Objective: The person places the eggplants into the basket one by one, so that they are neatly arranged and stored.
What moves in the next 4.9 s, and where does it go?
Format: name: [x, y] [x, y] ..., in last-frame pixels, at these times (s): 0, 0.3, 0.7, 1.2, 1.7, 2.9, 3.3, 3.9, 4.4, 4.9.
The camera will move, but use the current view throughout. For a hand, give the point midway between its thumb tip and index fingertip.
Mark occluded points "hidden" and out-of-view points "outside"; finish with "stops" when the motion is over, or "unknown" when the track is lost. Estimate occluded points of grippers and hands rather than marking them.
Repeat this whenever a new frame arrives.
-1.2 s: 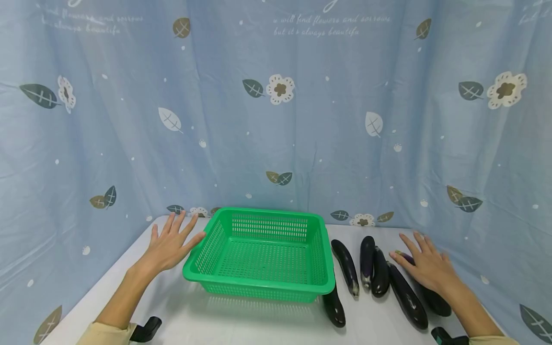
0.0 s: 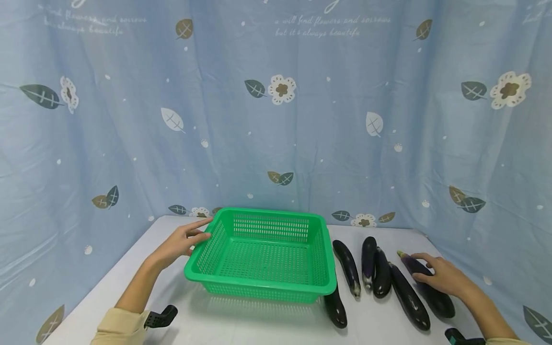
dark purple eggplant with green stem: [430, 287] [430, 286] [429, 288] [427, 288] [428, 287] [420, 270] [410, 263] [391, 256] [375, 251] [355, 242]
right hand: [414, 268] [416, 272] [418, 272] [418, 272] [418, 272] [413, 255] [404, 248] [385, 242] [369, 236] [349, 228]

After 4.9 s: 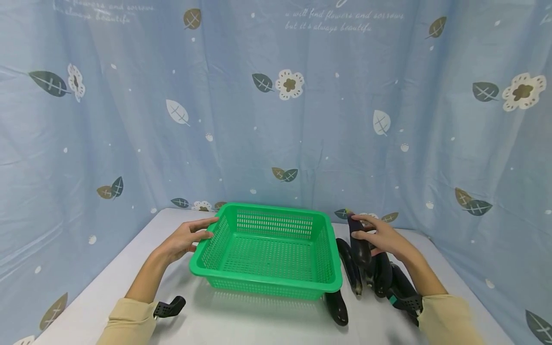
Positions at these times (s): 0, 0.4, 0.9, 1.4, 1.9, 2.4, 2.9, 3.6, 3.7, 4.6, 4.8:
dark purple eggplant with green stem: [359, 241] [347, 237] [336, 231] [323, 228] [310, 229] [293, 232] [281, 236] [267, 239] [266, 239] [254, 241] [254, 242]
right hand: [353, 227] [342, 222] [330, 215] [317, 213] [304, 215] [286, 216] [272, 220] [258, 224] [257, 224] [246, 229] [245, 230]

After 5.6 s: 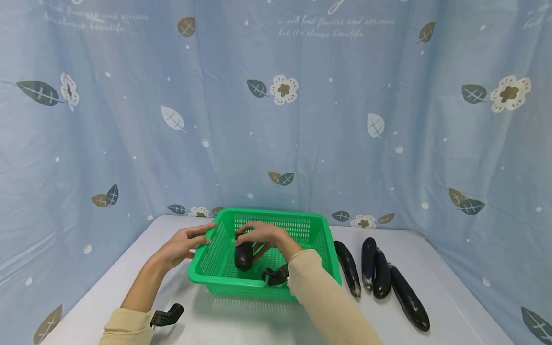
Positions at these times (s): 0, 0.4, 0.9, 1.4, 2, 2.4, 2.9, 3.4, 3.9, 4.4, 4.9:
dark purple eggplant with green stem: [243, 251] [243, 257] [243, 259] [241, 261] [237, 261] [233, 260] stops
right hand: [232, 241] [231, 247] [232, 249] [231, 250] [231, 251] [235, 251] [246, 245] [267, 232] [309, 226] [353, 235] [370, 241]

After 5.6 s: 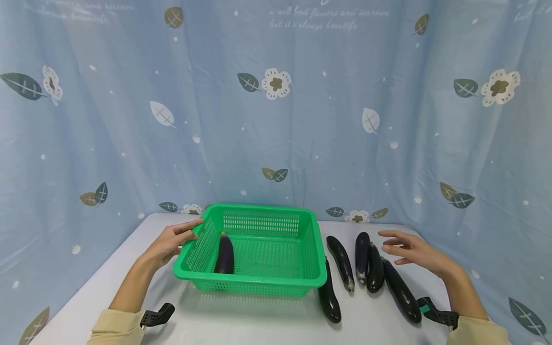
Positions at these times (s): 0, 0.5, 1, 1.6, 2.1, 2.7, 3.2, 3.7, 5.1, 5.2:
glossy black eggplant: [401, 290] [401, 290] [401, 290] [401, 290] [403, 293] [403, 291] [402, 289] [402, 283] [391, 261] [390, 259]
right hand: [383, 243] [389, 255] [392, 267] [391, 274] [392, 277] [393, 276] [393, 275] [394, 270] [386, 248] [384, 246]

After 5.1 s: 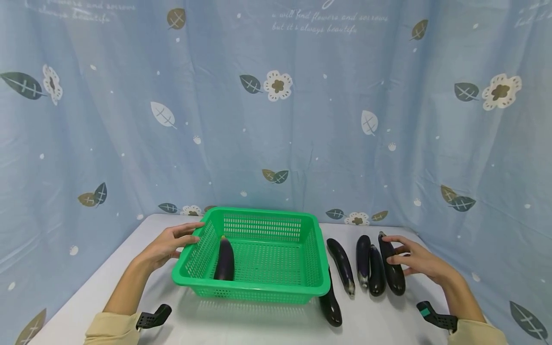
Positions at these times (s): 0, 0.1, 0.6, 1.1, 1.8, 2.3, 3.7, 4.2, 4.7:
glossy black eggplant: [392, 265] [391, 263] [385, 252] [371, 239] [350, 233] [329, 226] [285, 231] [271, 236] [262, 240]
right hand: [386, 252] [385, 250] [378, 238] [364, 227] [343, 220] [322, 214] [276, 217] [262, 222] [252, 227]

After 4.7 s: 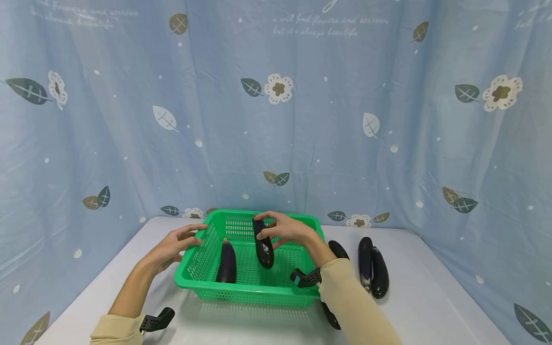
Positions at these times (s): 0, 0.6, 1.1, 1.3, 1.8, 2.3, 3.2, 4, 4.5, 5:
glossy black eggplant: [263, 242] [252, 248] [247, 251] [247, 252] [246, 255] [248, 260] [248, 263] stops
right hand: [253, 229] [241, 235] [236, 238] [236, 240] [235, 242] [238, 248] stops

